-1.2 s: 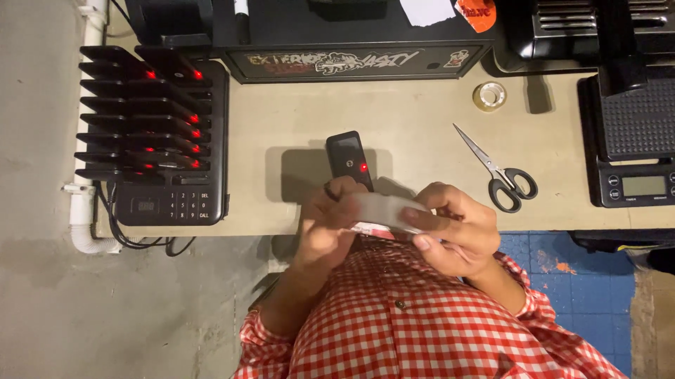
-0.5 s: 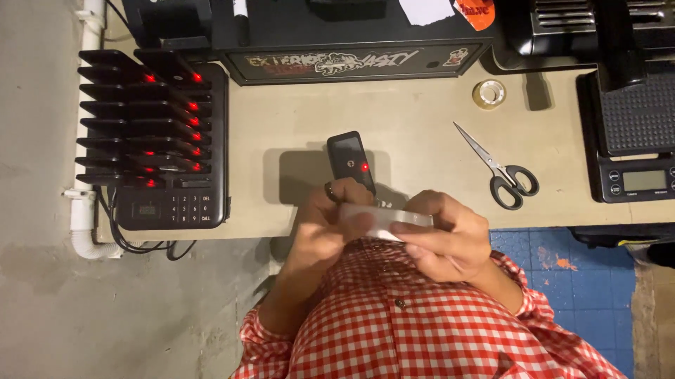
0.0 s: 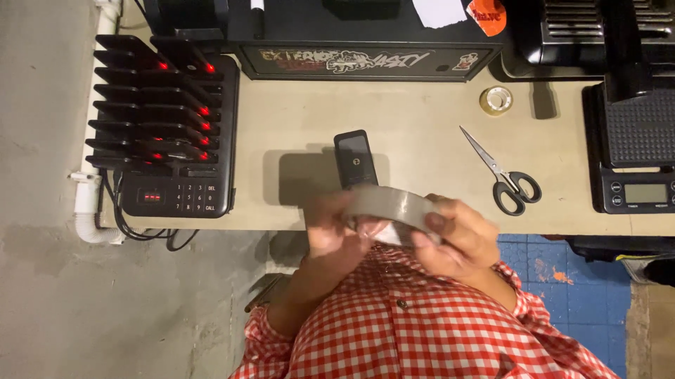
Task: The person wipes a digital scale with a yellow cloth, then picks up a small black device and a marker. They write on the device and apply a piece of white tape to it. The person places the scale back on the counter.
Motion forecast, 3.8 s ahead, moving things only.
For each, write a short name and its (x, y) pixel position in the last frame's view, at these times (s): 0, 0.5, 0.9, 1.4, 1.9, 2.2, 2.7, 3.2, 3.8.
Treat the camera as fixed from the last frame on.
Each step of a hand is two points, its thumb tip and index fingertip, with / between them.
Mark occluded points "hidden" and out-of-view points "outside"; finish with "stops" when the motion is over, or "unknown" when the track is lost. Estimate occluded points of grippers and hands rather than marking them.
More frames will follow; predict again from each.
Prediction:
large roll of white tape: (392, 214) (417, 250) (431, 240) (419, 229) (423, 227) (424, 219) (417, 214) (409, 226) (394, 214)
left hand: (346, 202)/(361, 209) (402, 269)/(417, 290) (420, 280)/(453, 280) (433, 255)/(422, 243) (403, 242)/(400, 250) (388, 242)/(406, 257) (416, 246)/(395, 255) (383, 217)/(392, 225) (391, 163)/(387, 199)
right hand: (420, 240)/(425, 226) (439, 248)/(438, 225) (447, 253)/(442, 190) (442, 249)/(444, 226) (451, 215)/(459, 206) (446, 194)/(442, 173) (432, 191)/(424, 179) (435, 237)/(423, 208) (406, 236)/(412, 230)

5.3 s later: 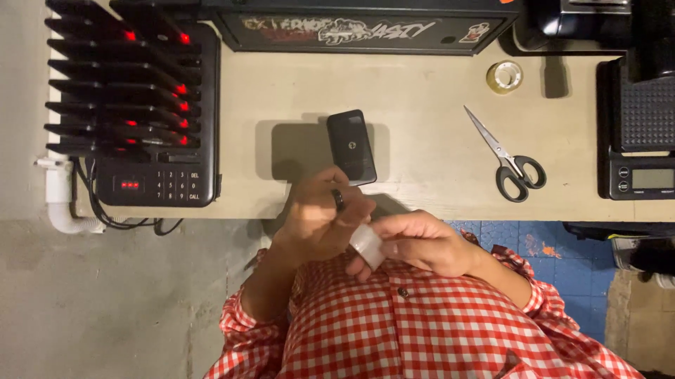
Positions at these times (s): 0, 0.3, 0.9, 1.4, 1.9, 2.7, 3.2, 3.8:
large roll of white tape: (362, 238) (372, 234) (379, 233) (367, 233) (348, 221) (364, 192) (366, 196) (384, 200)
left hand: (367, 206)/(353, 227) (377, 208)/(363, 224) (383, 200)/(366, 221) (378, 211)/(354, 225) (345, 192)/(334, 214) (343, 147)/(359, 167) (354, 160)/(360, 162) (361, 170)/(375, 154)
right hand: (386, 257)/(352, 247) (381, 247)/(361, 245) (389, 241)/(363, 234) (379, 242)/(353, 232) (360, 243)/(350, 239) (378, 221)/(365, 214) (389, 221)/(371, 212) (409, 227)/(380, 185)

